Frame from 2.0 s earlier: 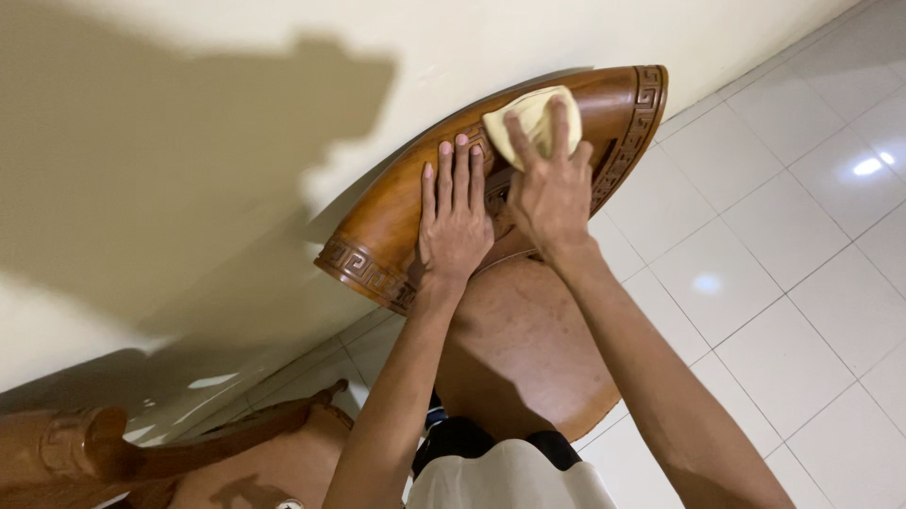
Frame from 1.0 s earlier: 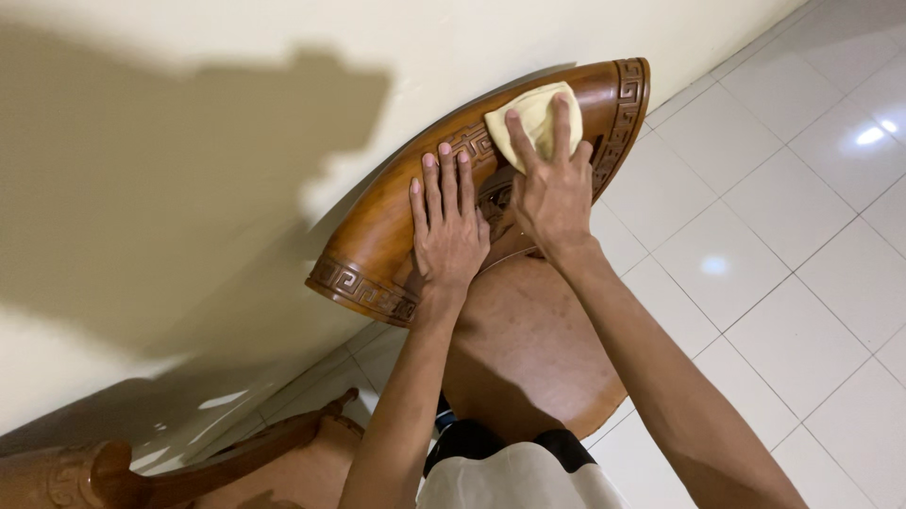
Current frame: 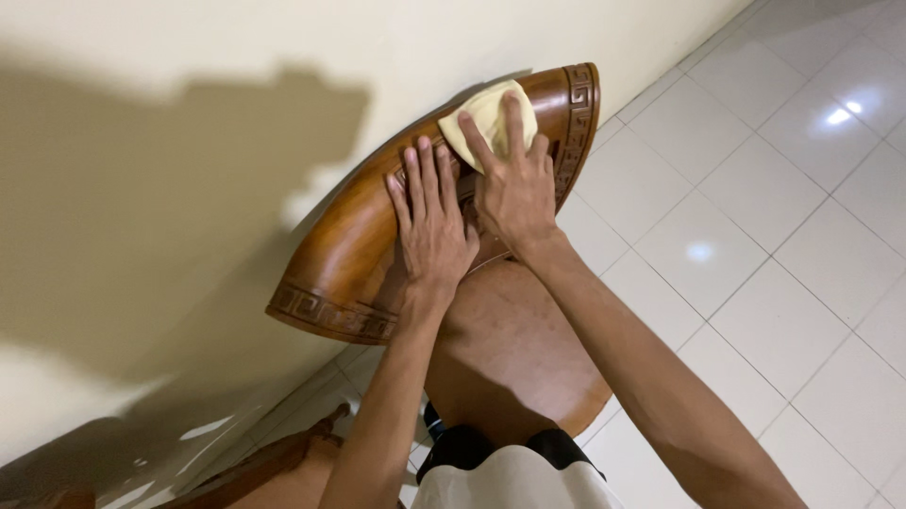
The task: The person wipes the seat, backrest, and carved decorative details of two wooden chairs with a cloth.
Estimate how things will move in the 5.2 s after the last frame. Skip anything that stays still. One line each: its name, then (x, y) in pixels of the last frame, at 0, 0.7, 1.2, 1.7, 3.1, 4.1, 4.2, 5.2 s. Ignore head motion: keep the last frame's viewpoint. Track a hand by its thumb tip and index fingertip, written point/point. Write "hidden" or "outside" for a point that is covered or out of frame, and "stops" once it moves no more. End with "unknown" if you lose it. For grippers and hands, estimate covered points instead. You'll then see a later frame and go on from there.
folded pale yellow cloth: (490, 124) (534, 131) (567, 90) (556, 102) (580, 122) (554, 124) (548, 145) (541, 157)
left hand: (468, 222)/(436, 149) (469, 210)/(448, 146) (472, 201)/(449, 146) (472, 200)/(444, 144) (478, 204)/(448, 147) (476, 207)/(448, 148) (476, 209)/(448, 147) (449, 235)/(435, 178)
right hand: (505, 169)/(467, 113) (542, 181)/(514, 112) (562, 133)/(540, 77) (557, 151)/(536, 86) (566, 171)/(562, 102) (548, 178)/(534, 110) (542, 190)/(534, 124) (540, 194)/(527, 135)

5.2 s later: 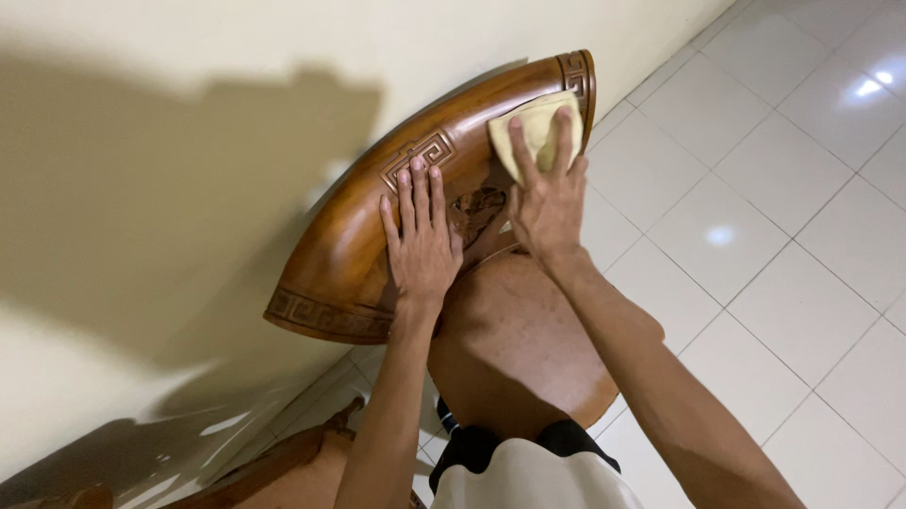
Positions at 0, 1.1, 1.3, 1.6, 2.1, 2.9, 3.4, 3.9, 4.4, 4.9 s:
folded pale yellow cloth: (538, 136) (496, 145) (487, 129) (483, 111) (462, 156) (445, 176) (420, 150) (423, 191) (408, 152) (422, 182)
left hand: (451, 225)/(431, 168) (447, 234)/(427, 173) (448, 235)/(427, 173) (447, 233)/(428, 172) (474, 225)/(416, 176) (407, 261)/(358, 222) (406, 261)/(359, 222) (411, 255)/(356, 221) (408, 262)/(357, 219) (410, 272)/(358, 226)
right hand: (540, 174)/(522, 115) (506, 187)/(476, 129) (503, 174)/(464, 120) (511, 157)/(457, 103) (476, 202)/(439, 154) (460, 220)/(420, 165) (442, 197)/(391, 145) (438, 233)/(400, 180) (428, 193)/(377, 148) (437, 227)/(400, 172)

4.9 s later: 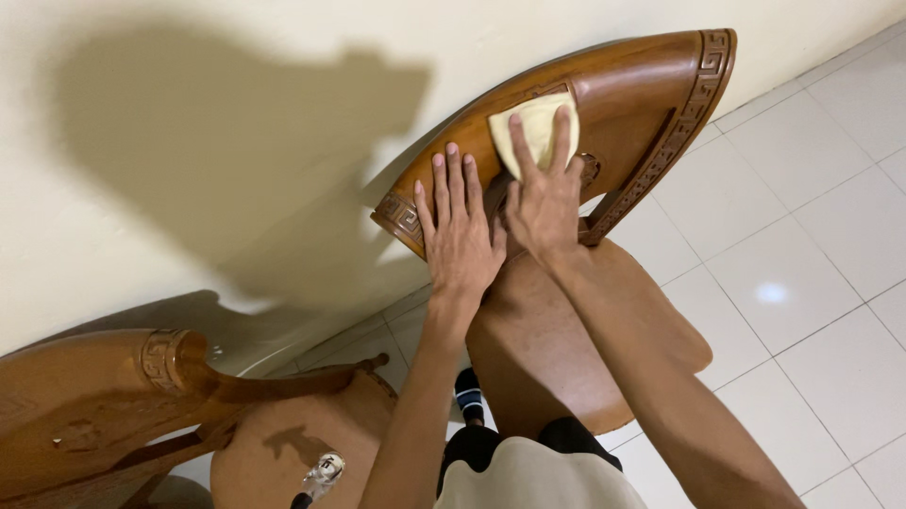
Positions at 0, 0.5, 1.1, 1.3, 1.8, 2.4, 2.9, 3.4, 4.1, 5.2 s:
folded pale yellow cloth: (535, 134) (474, 135) (466, 183) (454, 167) (454, 181) (450, 157) (418, 218) (402, 193) (436, 189) (439, 208)
left hand: (495, 220)/(464, 158) (458, 246)/(417, 199) (464, 245)/(418, 204) (461, 249)/(419, 206) (443, 254)/(407, 214) (442, 268)/(407, 224) (459, 292)/(410, 255) (456, 298)/(423, 258) (443, 310)/(412, 257) (424, 314)/(408, 256)
right hand: (531, 184)/(519, 117) (486, 183)/(452, 127) (474, 227)/(450, 168) (463, 215)/(431, 160) (461, 226)/(431, 171) (457, 205)/(423, 149) (433, 260)/(393, 214) (418, 238)/(376, 198) (450, 238)/(413, 187) (449, 256)/(419, 204)

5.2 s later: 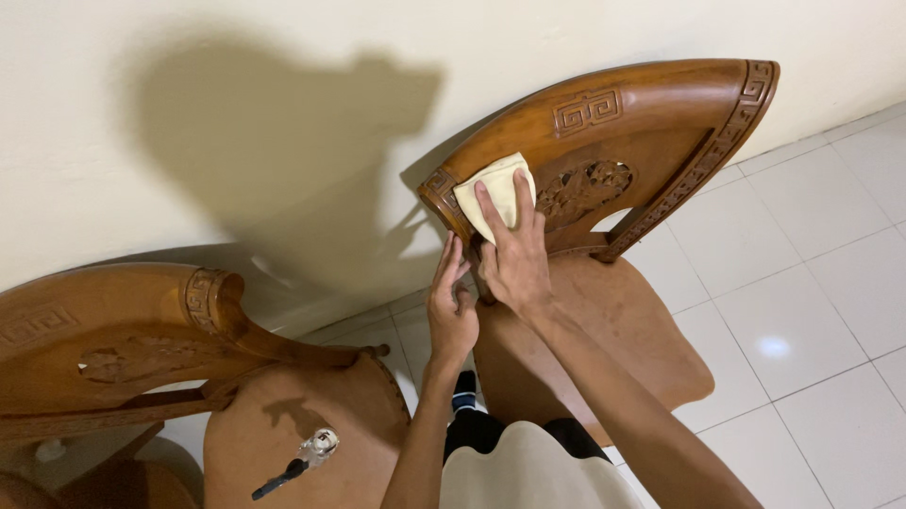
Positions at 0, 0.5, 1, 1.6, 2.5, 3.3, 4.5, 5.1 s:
folded pale yellow cloth: (497, 195) (480, 246) (498, 194) (483, 209) (512, 195) (526, 182) (590, 160) (590, 154)
left hand: (459, 298)/(454, 238) (453, 296)/(455, 246) (462, 298)/(450, 240) (464, 293)/(446, 240) (491, 244)/(464, 196) stops
right hand: (496, 244)/(480, 187) (482, 290)/(464, 241) (505, 237)/(476, 192) (491, 254)/(467, 207) (504, 241)/(493, 188) (525, 230)/(509, 176) (574, 208)/(573, 147) (582, 203)/(571, 143)

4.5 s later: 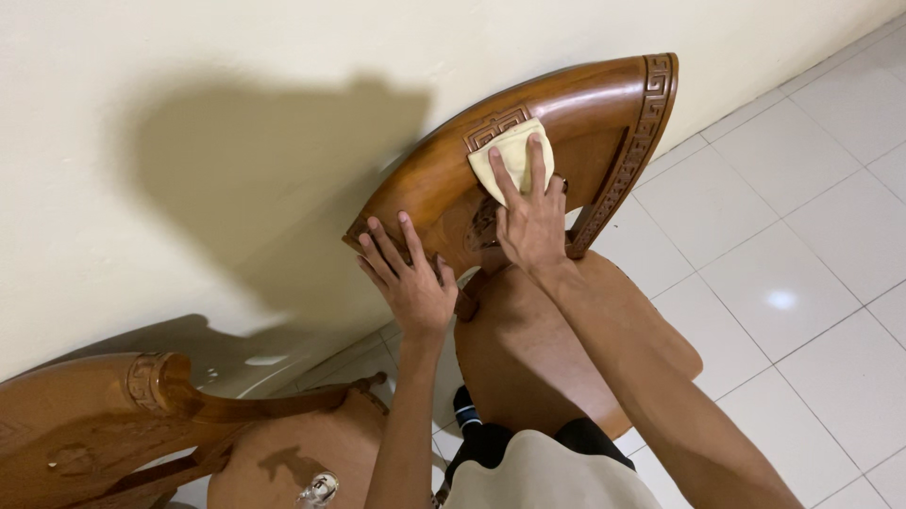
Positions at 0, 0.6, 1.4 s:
left hand: (437, 260)/(401, 216) (436, 258)/(402, 216) (468, 257)/(427, 210)
right hand: (511, 209)/(492, 153) (518, 203)/(490, 149) (522, 192)/(496, 140)

